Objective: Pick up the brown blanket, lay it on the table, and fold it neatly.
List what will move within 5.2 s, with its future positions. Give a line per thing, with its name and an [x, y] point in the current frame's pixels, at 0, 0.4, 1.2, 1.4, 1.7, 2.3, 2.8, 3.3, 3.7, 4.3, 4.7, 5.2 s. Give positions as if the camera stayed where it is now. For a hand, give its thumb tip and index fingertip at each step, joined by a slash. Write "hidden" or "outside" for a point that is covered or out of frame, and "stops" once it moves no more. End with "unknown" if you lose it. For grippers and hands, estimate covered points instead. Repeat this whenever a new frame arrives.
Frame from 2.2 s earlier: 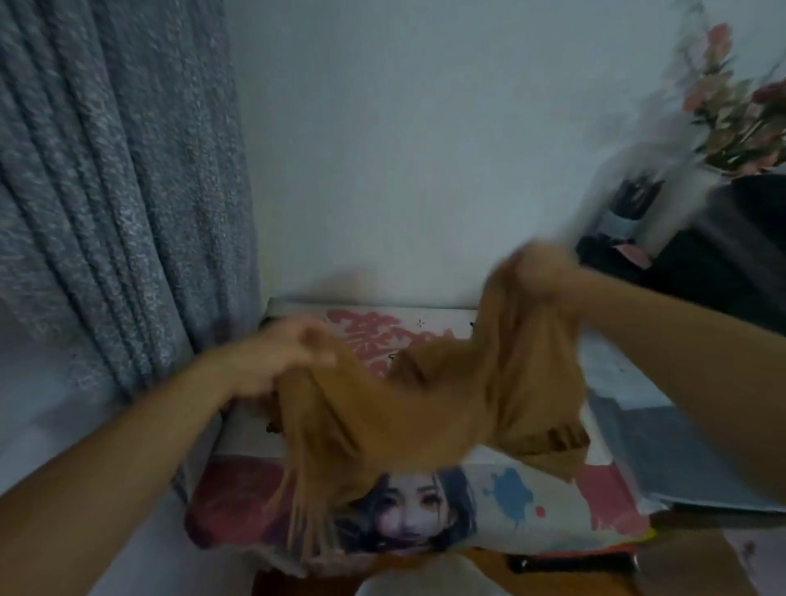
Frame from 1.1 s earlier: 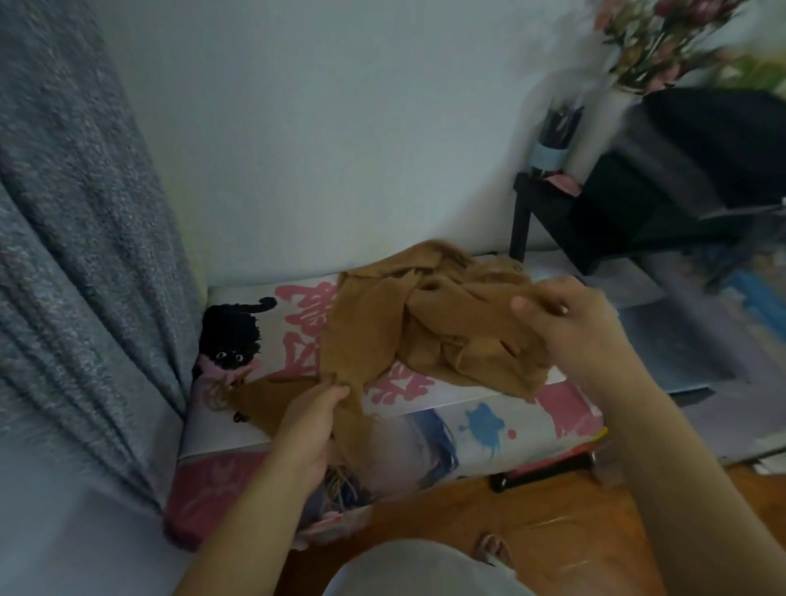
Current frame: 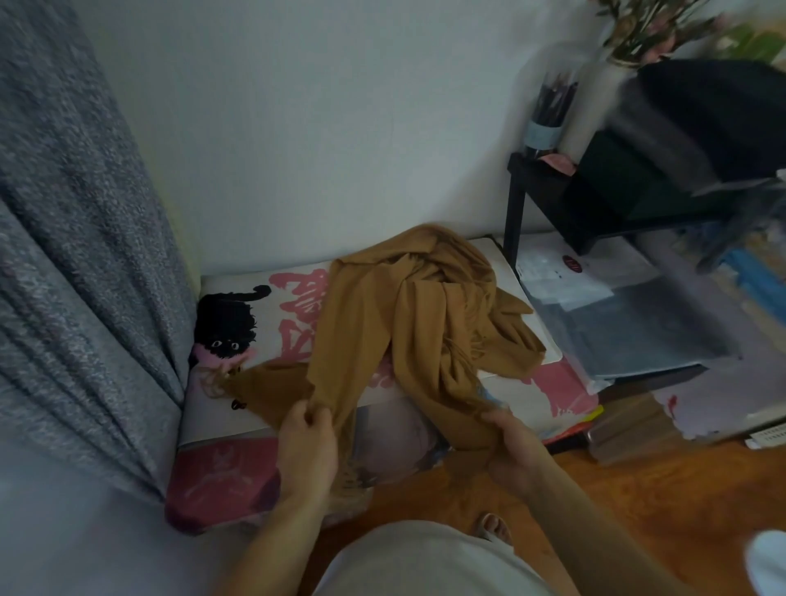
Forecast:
brown fringed blanket: [411, 326] [406, 326] [424, 267] [440, 274] [456, 293] [499, 315] [624, 286] [565, 329] [600, 358] [521, 339] [405, 285] [414, 337]
left hand: [321, 413]/[332, 411] [383, 379]/[397, 398] [174, 127]/[181, 77] [182, 153]/[189, 104] [269, 273]/[277, 230] [354, 262]/[365, 213] outside [486, 72]/[522, 43] [561, 57]/[594, 4] [397, 297]/[408, 300] [324, 255]/[282, 234] [317, 431]/[309, 439]
right hand: [476, 410]/[473, 407] [406, 428]/[395, 426] [687, 21]/[670, 21] [647, 145]/[645, 150] [649, 268]/[644, 284] [713, 237]/[687, 225] outside outside [677, 98]/outside [562, 168]/[554, 192] [484, 155]/[505, 119] [521, 381]/[525, 397]

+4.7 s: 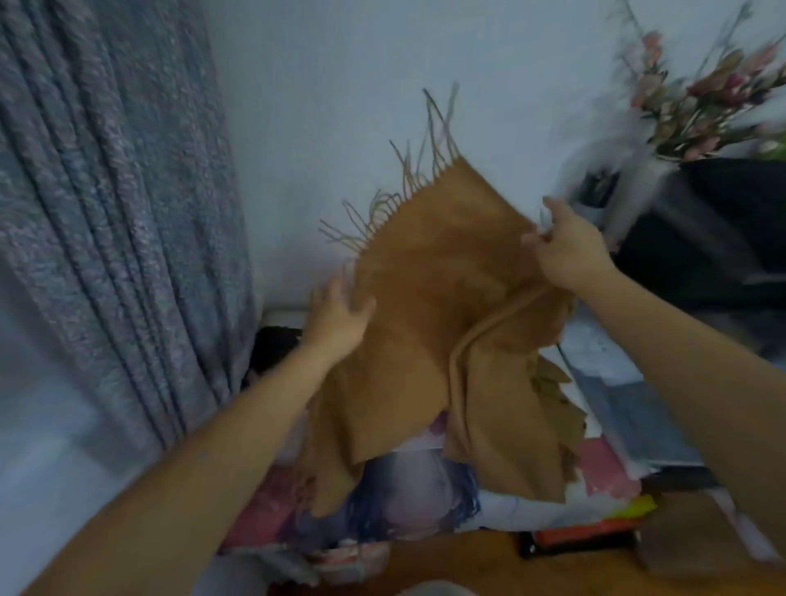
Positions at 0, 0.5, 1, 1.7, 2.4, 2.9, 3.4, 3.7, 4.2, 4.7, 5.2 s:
brown fringed blanket: [442, 338] [446, 389] [543, 329] [573, 327] [593, 450] [589, 468] [585, 482] [597, 491] [616, 509] [599, 508] [581, 469]
left hand: [374, 303]/[341, 282] [344, 468]/[336, 476] [316, 100]/[319, 63] outside [575, 239]/[588, 212] [597, 261]/[619, 240] [598, 257]/[612, 243] [600, 330]/[676, 268] [624, 344]/[727, 307] [650, 298]/[669, 280] [592, 208]/[623, 225]
right hand: [522, 233]/[543, 204] [549, 448]/[554, 466] outside outside [613, 216]/[593, 210] [598, 249]/[561, 245] [587, 254]/[558, 259] [596, 221]/[549, 255] [614, 198]/[584, 276] [594, 193]/[562, 250] [574, 155]/[526, 218]

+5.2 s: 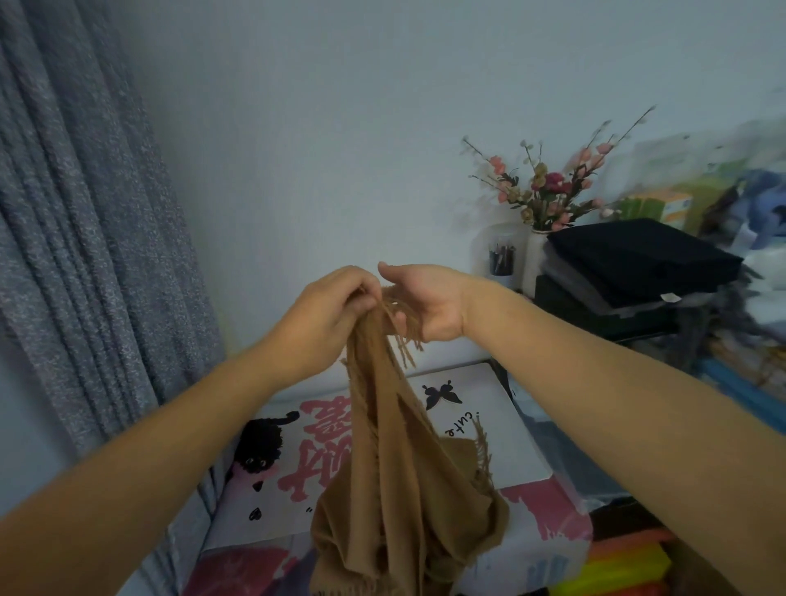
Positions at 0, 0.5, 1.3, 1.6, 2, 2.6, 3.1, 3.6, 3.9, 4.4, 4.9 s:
brown fringed blanket: [403, 467] [384, 502] [316, 224] [326, 335] [401, 476] [397, 483] [383, 479] [385, 481] [386, 478] [375, 481] [375, 481]
left hand: [367, 296]/[378, 303] [314, 350]/[326, 352] [80, 2]/outside [106, 236]/[116, 236] [288, 589]/[295, 589] outside outside outside outside outside [308, 586]/[326, 595]
right hand: [375, 264]/[359, 304] [359, 433]/[368, 408] [318, 90]/[303, 78] [385, 232]/[368, 213] [490, 569]/[466, 521] outside [360, 559]/[364, 569] [352, 595]/[341, 556] [325, 564]/[338, 574] outside/[320, 593] outside

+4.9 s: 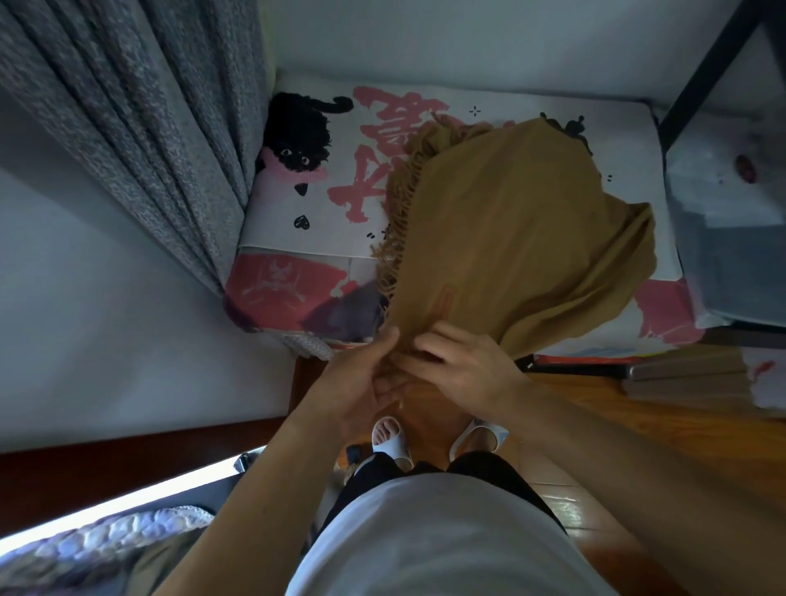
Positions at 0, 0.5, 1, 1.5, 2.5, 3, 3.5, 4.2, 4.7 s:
brown fringed blanket: [510, 240] [530, 220] [707, 1] hidden hidden hidden outside [660, 189] [573, 225]
left hand: [398, 333]/[414, 343] [391, 265]/[391, 269] unknown
right hand: [421, 356]/[398, 351] [529, 307]/[522, 292] outside unknown

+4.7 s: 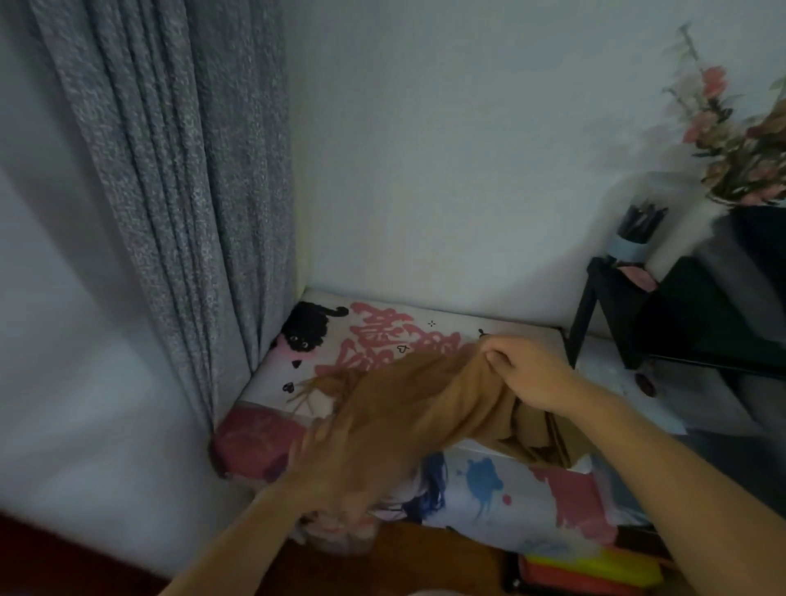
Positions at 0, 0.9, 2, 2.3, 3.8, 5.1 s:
brown fringed blanket: [442, 406] [460, 402] [459, 399] [454, 400] [477, 411] [466, 204]
left hand: [363, 466]/[329, 426] [321, 449]/[325, 451] [314, 420]/[310, 415] [304, 429]/[313, 411] [467, 383]/[465, 360] outside
right hand: [487, 352]/[482, 367] [550, 326]/[532, 329] [584, 328]/[567, 334] [575, 328]/[560, 332] [451, 357]/[438, 366] [554, 135]/[540, 126]

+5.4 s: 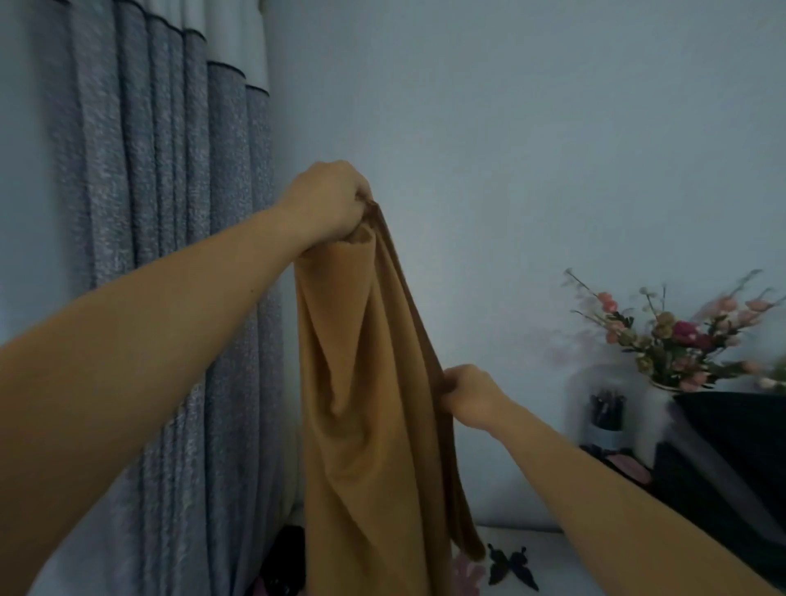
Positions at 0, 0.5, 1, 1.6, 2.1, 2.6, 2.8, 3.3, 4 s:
brown fringed blanket: [375, 418] [334, 413] [383, 448] outside outside [403, 543] [402, 380] [392, 401] outside
left hand: [360, 203]/[370, 207] [325, 183]/[333, 189] [292, 296]/[291, 303] [307, 502]/[307, 517] outside [304, 422]/[303, 430] [308, 240]/[311, 244] [308, 294]/[310, 294] outside
right hand: [447, 403]/[434, 402] [379, 403]/[375, 392] [514, 354]/[510, 354] [530, 591]/[530, 583] outside [577, 478]/[578, 492] [603, 279]/[584, 280] [614, 357]/[604, 356] outside

